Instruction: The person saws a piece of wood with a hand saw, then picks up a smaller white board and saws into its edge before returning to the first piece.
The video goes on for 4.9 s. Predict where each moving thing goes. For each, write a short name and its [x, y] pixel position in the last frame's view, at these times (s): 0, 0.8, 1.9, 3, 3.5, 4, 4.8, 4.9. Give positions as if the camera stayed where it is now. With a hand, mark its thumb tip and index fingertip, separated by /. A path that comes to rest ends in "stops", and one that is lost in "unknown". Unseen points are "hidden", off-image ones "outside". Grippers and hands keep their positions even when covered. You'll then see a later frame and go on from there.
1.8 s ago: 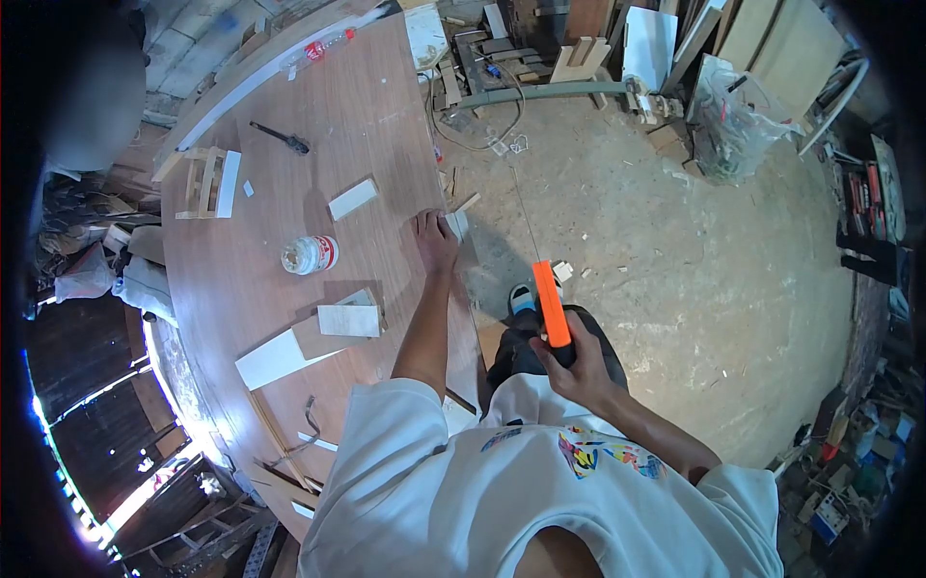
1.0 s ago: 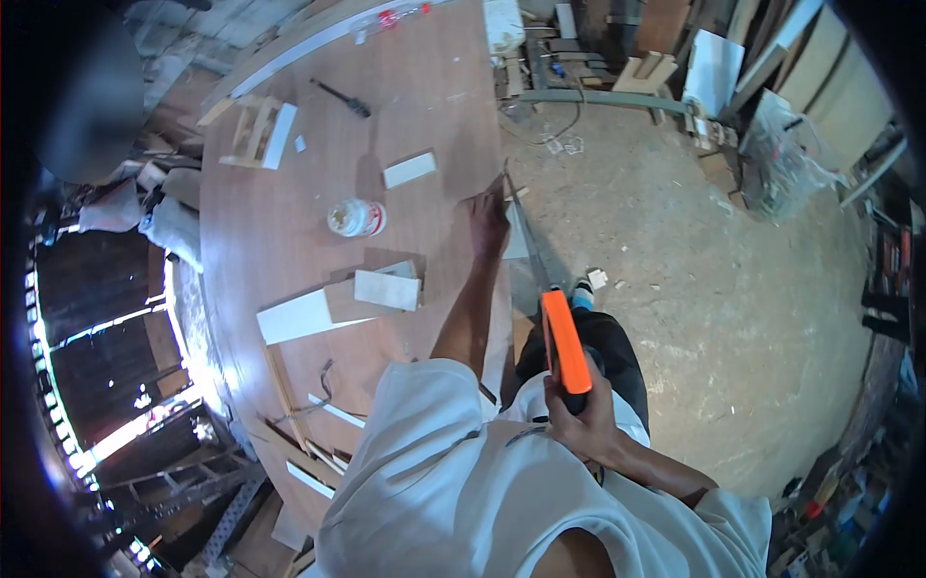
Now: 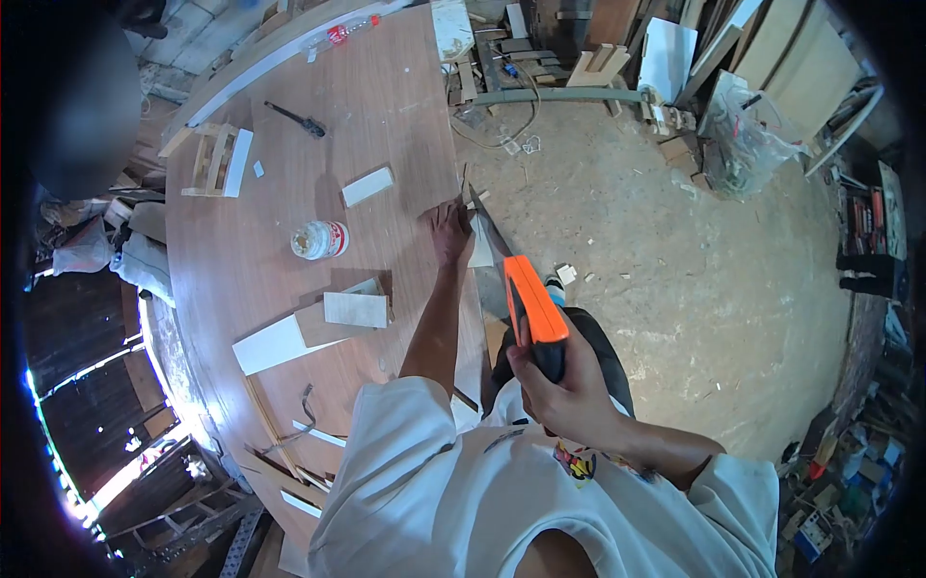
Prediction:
hand saw with orange and black handle: [517, 264] [489, 179] [499, 202] [480, 220] [471, 180] [477, 181] [481, 217] [480, 215]
right hand: [513, 359]/[522, 343] [464, 193]/[471, 193] [457, 144]/[468, 146] [454, 178]/[459, 183] [458, 193]/[456, 199] [458, 193]/[464, 198] [467, 244]/[472, 260] [467, 242]/[473, 257]

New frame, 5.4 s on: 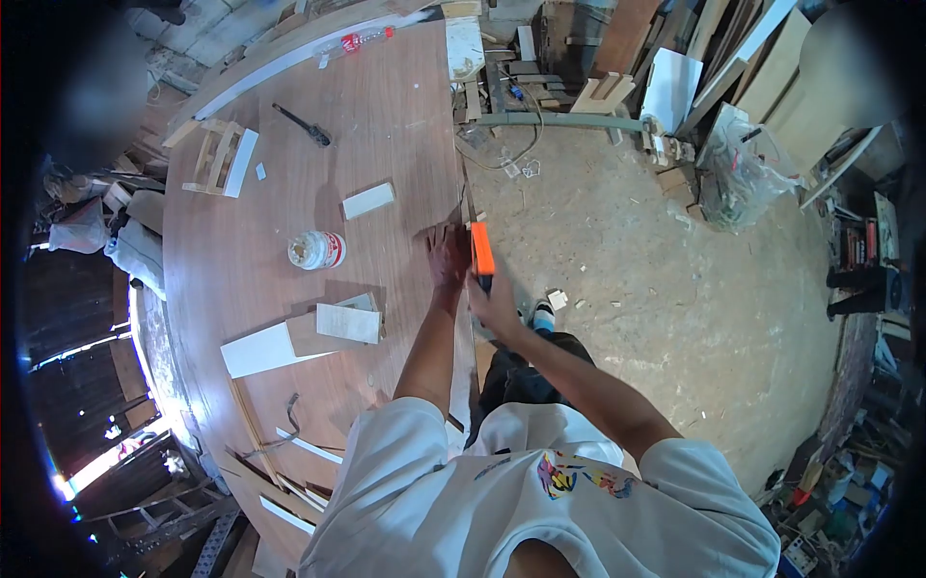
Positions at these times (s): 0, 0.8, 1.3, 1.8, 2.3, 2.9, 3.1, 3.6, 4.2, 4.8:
hand saw with orange and black handle: [479, 234] [478, 270] [547, 305] [584, 290] [589, 289] [603, 278] [602, 293] [596, 309] [588, 314] [628, 305]
small white board with a saw cut: hidden [476, 246] [467, 258] [460, 257] [474, 268] [463, 307] [469, 306] [498, 324] [516, 345] [546, 375]
left hand: [463, 235]/[456, 227] [462, 233]/[459, 228] [454, 232]/[451, 228] [489, 270]/[438, 241] [456, 273]/[466, 262] [435, 332]/[483, 292] [443, 334]/[488, 291] [470, 351]/[515, 310] [507, 379]/[514, 325] [586, 395]/[531, 366]
right hand: [473, 277]/[479, 267] [467, 314]/[473, 315] [540, 360]/[541, 352] [581, 357]/[586, 361] [588, 367]/[597, 369] [603, 362]/[613, 367] [603, 376]/[611, 381] [596, 390]/[606, 389] [590, 393]/[598, 395] [604, 369]/[600, 367]

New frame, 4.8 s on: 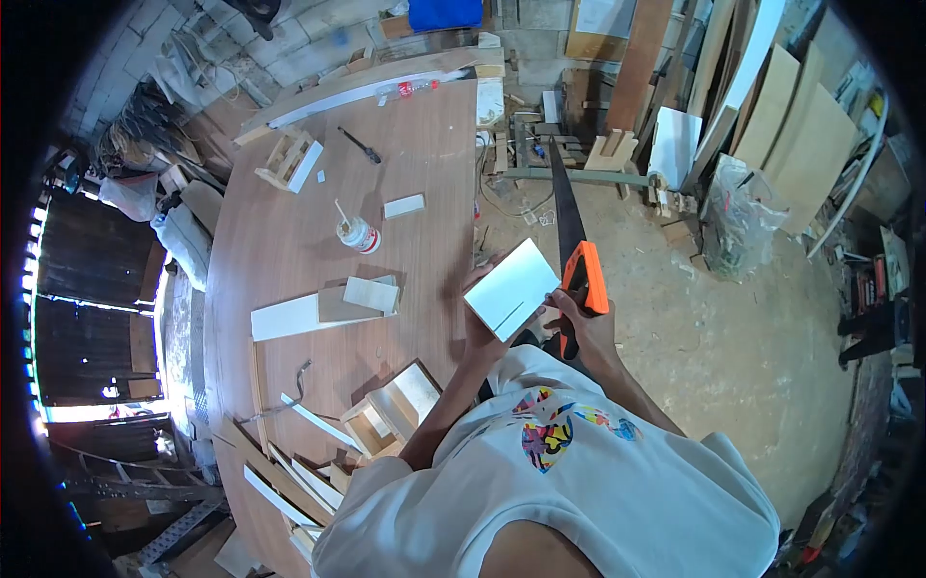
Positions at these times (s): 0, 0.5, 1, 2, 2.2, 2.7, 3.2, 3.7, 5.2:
hand saw with orange and black handle: [574, 243] [595, 238] [582, 244] [547, 280] [545, 280] [552, 278] [550, 281] [558, 280] [569, 295]
small white board with a saw cut: [511, 289] [536, 285] [525, 287] [500, 300] [497, 299] [506, 295] [505, 299] [509, 297] [523, 309]
left hand: [544, 311]/[495, 264] [495, 302]/[501, 269] [521, 292]/[516, 284] [483, 294]/[488, 292] [483, 294]/[488, 292] [490, 288]/[494, 283] [488, 291]/[495, 289] [490, 291]/[496, 286] [504, 300]/[508, 295]
right hand: [559, 294]/[558, 298] [572, 271]/[574, 270] [561, 283]/[562, 281] [535, 328]/[547, 336] [532, 328]/[548, 336] [538, 326]/[540, 323] [539, 327]/[540, 326] [544, 322]/[544, 321] [555, 340]/[556, 339]

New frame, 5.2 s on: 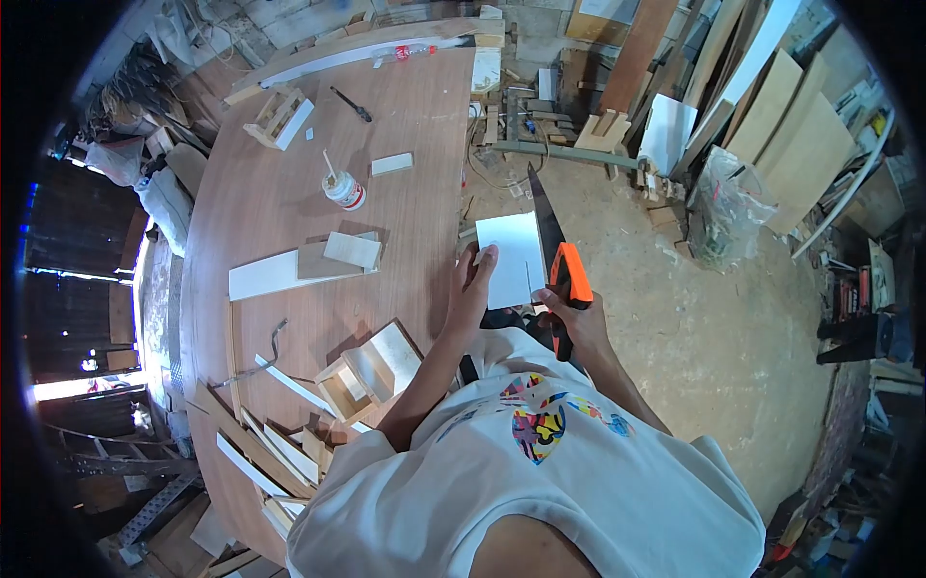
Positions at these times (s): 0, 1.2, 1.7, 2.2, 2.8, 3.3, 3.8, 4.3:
hand saw with orange and black handle: [558, 249] [549, 246] [553, 247] [551, 250] [544, 253] [543, 261] [540, 256] [505, 222]
small white board with a saw cut: [511, 260] [505, 256] [508, 257] [506, 261] [499, 259] [484, 260] [452, 249] [455, 242]
left hand: [492, 248]/[495, 247] [487, 244]/[493, 244] [485, 239]/[495, 242] [476, 244]/[484, 244] [463, 262]/[464, 227] [474, 265]/[469, 256] [445, 237]/[440, 236] [447, 234]/[435, 228]
right hand: [542, 294]/[543, 295] [534, 290]/[534, 292] [536, 291]/[537, 297] [532, 293]/[533, 297] [527, 290]/[531, 294] [534, 272]/[538, 289] [535, 283]/[539, 275] [495, 274]/[502, 266]

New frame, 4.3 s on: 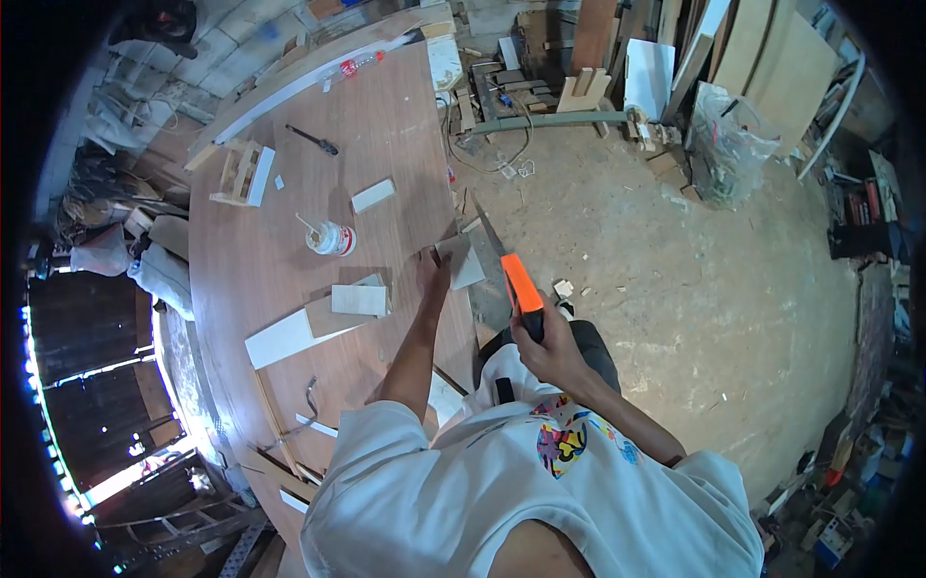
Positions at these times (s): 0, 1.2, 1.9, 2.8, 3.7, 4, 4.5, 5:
hand saw with orange and black handle: [511, 263] [473, 258] [466, 255] [477, 288] [475, 289] [470, 275] [470, 286] [473, 288]
left hand: [451, 256]/[436, 251] [456, 244]/[452, 229] stops
right hand: [513, 325]/[519, 312] [472, 320]/[474, 307] [457, 301]/[466, 287] [476, 348]/[480, 330] [471, 343]/[473, 331] [470, 326]/[473, 315] [468, 348]/[471, 326] [471, 345]/[473, 327]

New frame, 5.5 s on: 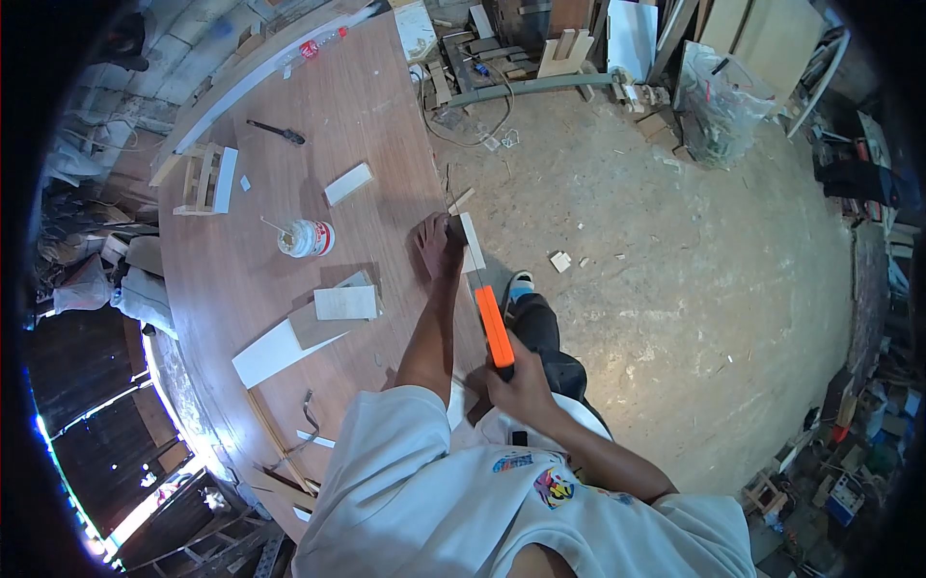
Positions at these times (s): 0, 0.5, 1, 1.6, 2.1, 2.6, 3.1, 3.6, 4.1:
hand saw with orange and black handle: [483, 290] [483, 289] [488, 294] [472, 248] [464, 290] [474, 251] [471, 247] stops
right hand: [487, 358]/[487, 342] [487, 359]/[486, 329] [495, 367]/[492, 343] [477, 305]/[476, 289] [465, 366]/[464, 329] [480, 308]/[483, 297] [473, 304]/[480, 294] [465, 299]/[473, 294] [471, 307]/[478, 303]

